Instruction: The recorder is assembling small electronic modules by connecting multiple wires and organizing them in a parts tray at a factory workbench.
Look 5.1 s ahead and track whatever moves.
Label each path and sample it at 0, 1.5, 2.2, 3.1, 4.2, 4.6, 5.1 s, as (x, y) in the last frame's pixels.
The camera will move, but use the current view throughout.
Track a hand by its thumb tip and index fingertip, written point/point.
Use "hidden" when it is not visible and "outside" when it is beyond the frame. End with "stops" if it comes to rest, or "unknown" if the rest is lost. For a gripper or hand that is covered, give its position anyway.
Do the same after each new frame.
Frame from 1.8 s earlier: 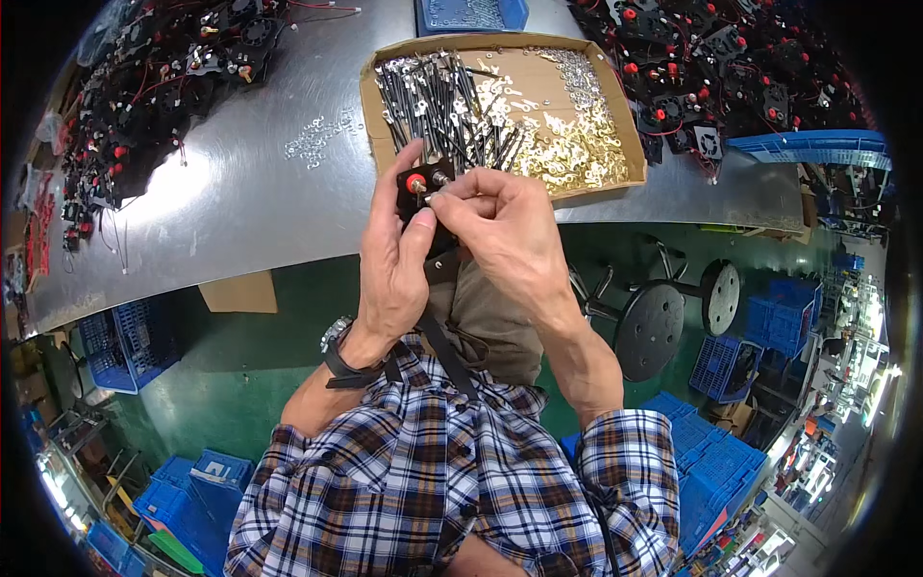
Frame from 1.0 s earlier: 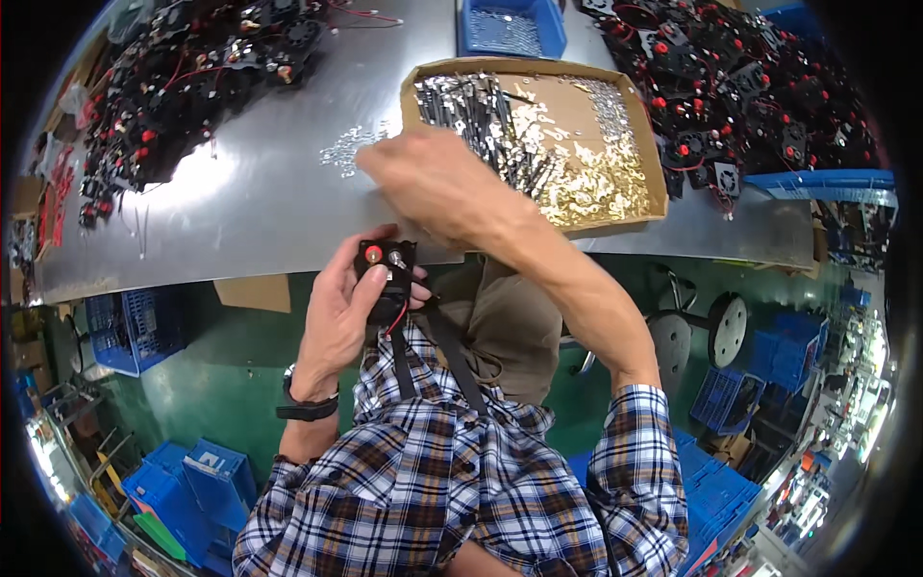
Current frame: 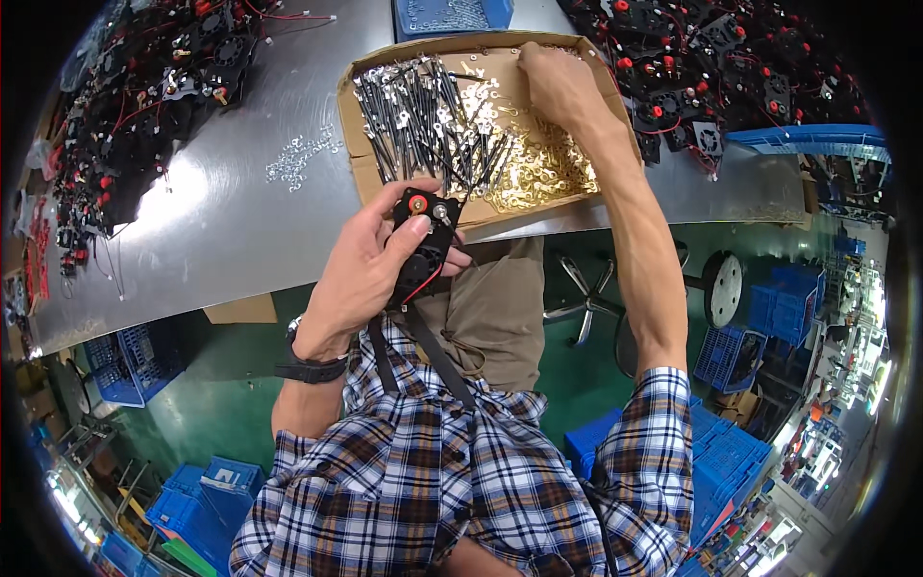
black fan module with red terminal: (423, 239) (428, 237) (422, 241) (435, 225) hidden hidden hidden
black fan module with red terminal: hidden hidden hidden hidden (661, 134) (356, 234) (399, 260)
left hand: (425, 213)/(442, 189) (439, 224)/(443, 192) (435, 223)/(438, 190) (436, 224)/(440, 187) (322, 169)/(327, 134) (364, 246)/(381, 191) (421, 270)/(422, 222)
right hand: (526, 63)/(533, 62) (457, 219)/(448, 201) (445, 214)/(429, 193) (455, 248)/(464, 181) (677, 150)/(637, 125) (417, 276)/(416, 282) (482, 156)/(502, 162)

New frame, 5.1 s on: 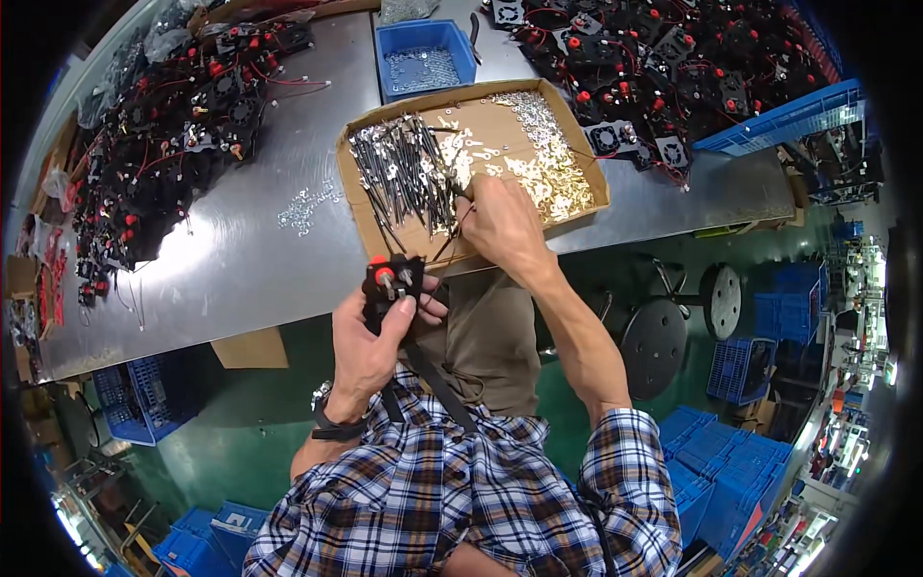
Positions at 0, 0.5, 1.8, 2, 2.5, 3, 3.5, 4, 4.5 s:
black fan module with red terminal: (392, 291) (377, 261) (402, 277) (396, 286) (311, 310) (318, 297) (322, 291) (337, 271) (334, 270)
short black wire with ring terminals: (460, 209) (463, 216) (438, 278) (431, 284) (345, 320) (355, 308) (360, 307) (374, 287) hidden
left hand: (410, 299)/(411, 259) (395, 261)/(372, 208) (427, 277)/(415, 234) (418, 278)/(410, 245) (324, 298)/(321, 282) (329, 282)/(330, 269) (335, 276)/(335, 263) (352, 264)/(349, 250) (349, 264)/(347, 252)
right hand: (461, 199)/(480, 203) (480, 237)/(486, 231) (451, 293)/(446, 288) (446, 301)/(446, 299) (319, 235)/(318, 227) (331, 214)/(332, 208) (315, 210)/(319, 199) (349, 251)/(357, 246) (349, 246)/(351, 244)

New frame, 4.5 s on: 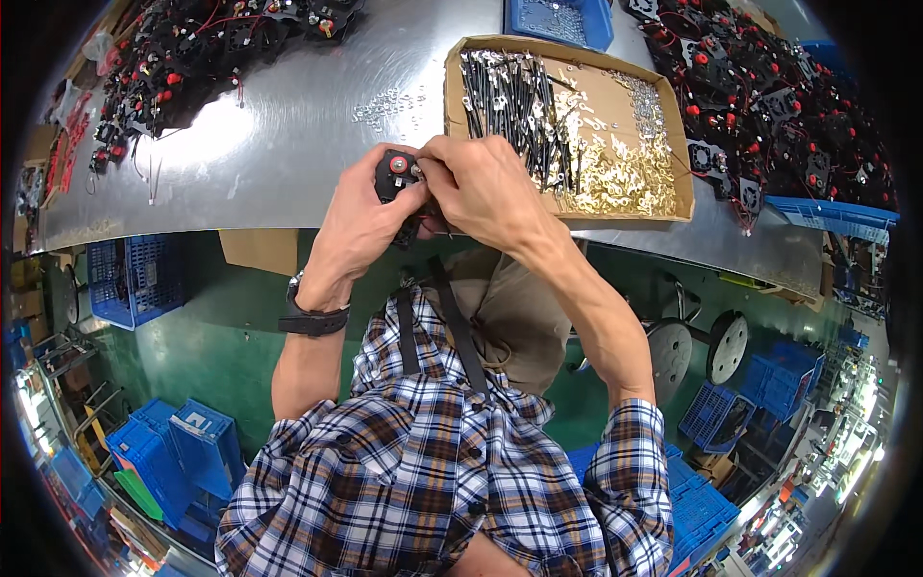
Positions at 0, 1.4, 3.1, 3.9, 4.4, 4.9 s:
black fan module with red terminal: (404, 185) (429, 186) stops
left hand: (424, 184)/(423, 169) (454, 187)/(450, 170) stops
right hand: (433, 164)/(432, 163) (633, 103)/(632, 96) (463, 192)/(462, 169) (452, 172)/(462, 173) (449, 165)/(456, 165) (447, 187)/(454, 173)

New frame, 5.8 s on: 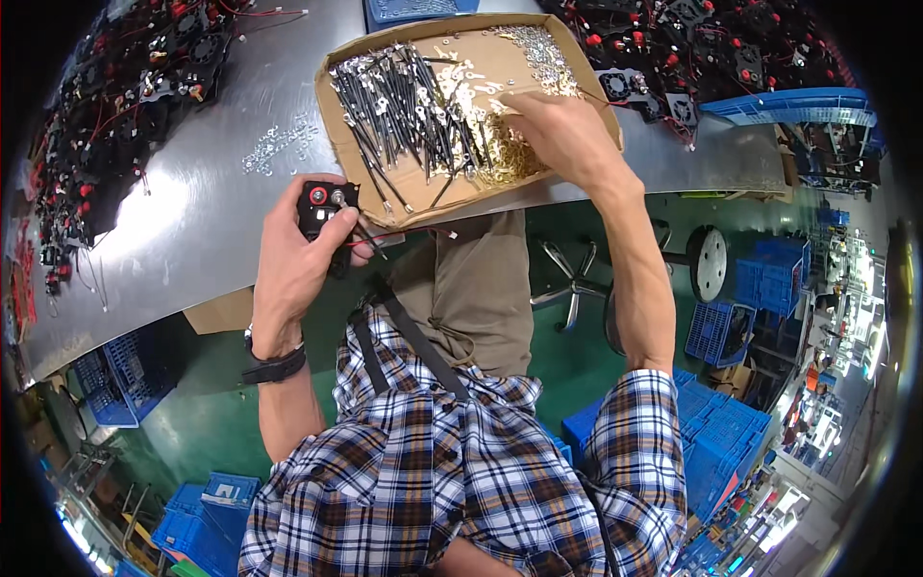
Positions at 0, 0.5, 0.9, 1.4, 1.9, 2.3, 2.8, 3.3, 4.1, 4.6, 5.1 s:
black fan module with red terminal: (327, 216) (334, 213) (325, 212) (330, 208) (333, 210) (313, 243) (410, 167) stops
short black wire with ring terminals: (369, 239) (375, 233) (374, 231) (373, 229) (373, 227) (349, 258) (437, 195) (439, 189) hidden hidden hidden
small brass terminal lug: hidden (510, 92) (315, 195) (325, 195) (326, 192) (302, 218) (412, 144) (412, 144) hidden hidden hidden
left hand: (352, 208)/(345, 188) (356, 207)/(348, 183) (344, 202)/(337, 181) (345, 196)/(342, 180) (345, 195)/(348, 183) (321, 217)/(333, 198) (424, 157)/(430, 151) (423, 156)/(430, 147) (416, 152)/(418, 136) (419, 150)/(421, 137) (421, 154)/(424, 147)
right hand: (519, 116)/(510, 99) (500, 95)/(495, 93) (322, 192)/(324, 189) (330, 184)/(332, 184) (337, 138)/(332, 124) (397, 98)/(396, 90) (534, 59)/(537, 57) (499, 59)/(505, 59) (421, 141)/(423, 133) (423, 136)/(432, 135) (417, 129)/(422, 127)

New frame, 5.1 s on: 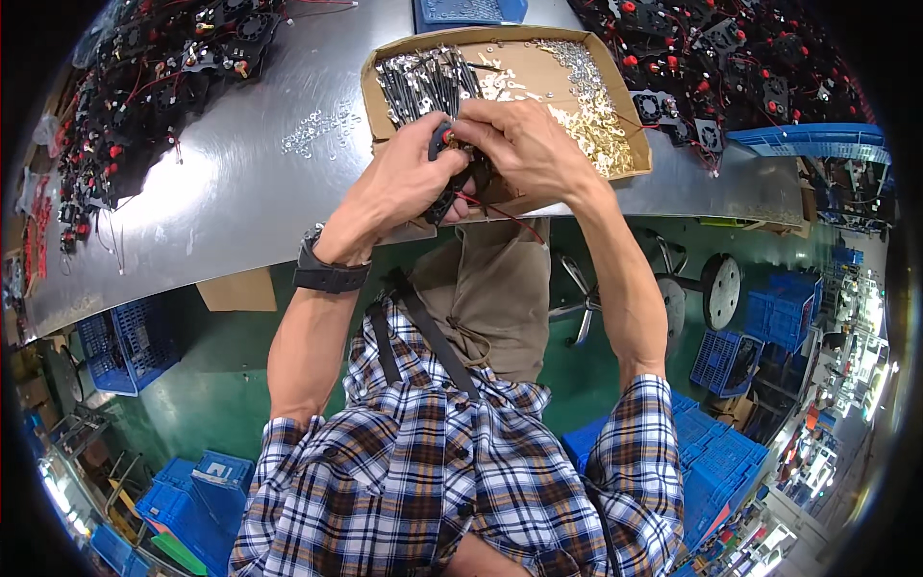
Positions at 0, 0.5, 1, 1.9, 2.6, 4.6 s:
black fan module with red terminal: (448, 167) (447, 170) (451, 171) (450, 171) (449, 173) (448, 43)
left hand: (460, 154)/(462, 148) (464, 149)/(461, 144) (457, 154)/(462, 140) (458, 157)/(461, 143) (460, 158)/(460, 151) (453, 50)/outside
right hand: (458, 129)/(463, 128) (455, 128)/(464, 135) (459, 128)/(468, 131) (465, 148)/(470, 137) (456, 126)/(472, 135) (610, 135)/(607, 124)

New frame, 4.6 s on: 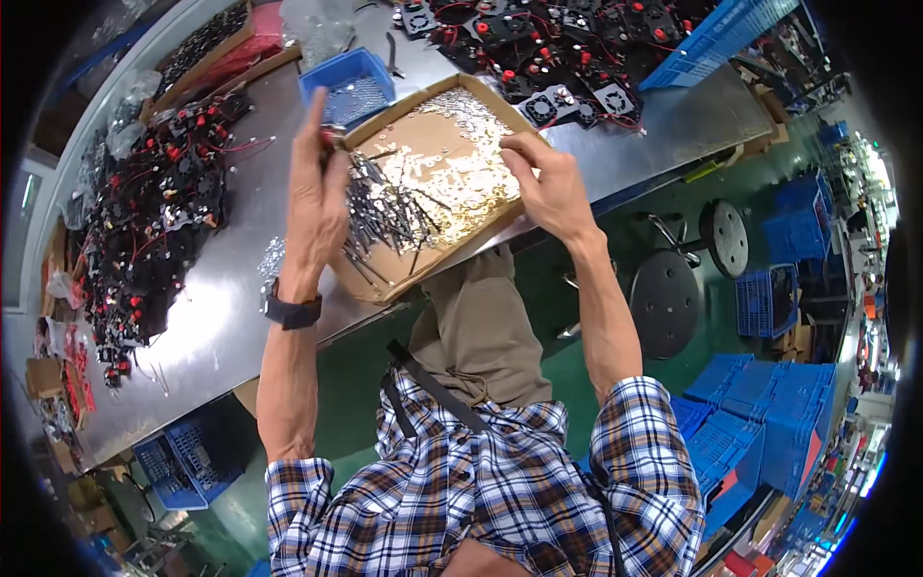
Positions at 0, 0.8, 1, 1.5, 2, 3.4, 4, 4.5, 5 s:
black fan module with red terminal: (332, 156) (319, 162) (282, 167) (124, 212) hidden hidden hidden hidden hidden
black fan module with red terminal: (548, 105) (548, 105) (548, 105) (548, 105) (524, 101) (370, 266) (338, 282) (376, 303) (346, 330)
short black wire with ring terminals: hidden hidden hidden hidden hidden (397, 254) (365, 284) (395, 315) (363, 343)
small brass terminal lug: hidden (313, 158) (268, 159) hidden hidden hidden hidden hidden hidden
left hand: (341, 157)/(331, 94) (329, 174)/(291, 116) (282, 167)/(251, 123) (157, 203)/(122, 200) (278, 255)/(284, 228) (380, 263)/(361, 224) (350, 262)/(345, 244) (377, 297)/(373, 272) (346, 326)/(343, 304)
right hand: (505, 156)/(502, 147) (521, 156)/(519, 150) (568, 132)/(566, 122) (569, 99)/(571, 116) (527, 106)/(522, 119) (416, 261)/(428, 272) (449, 191)/(449, 187) (377, 192)/(368, 184) (320, 251)/(321, 247)

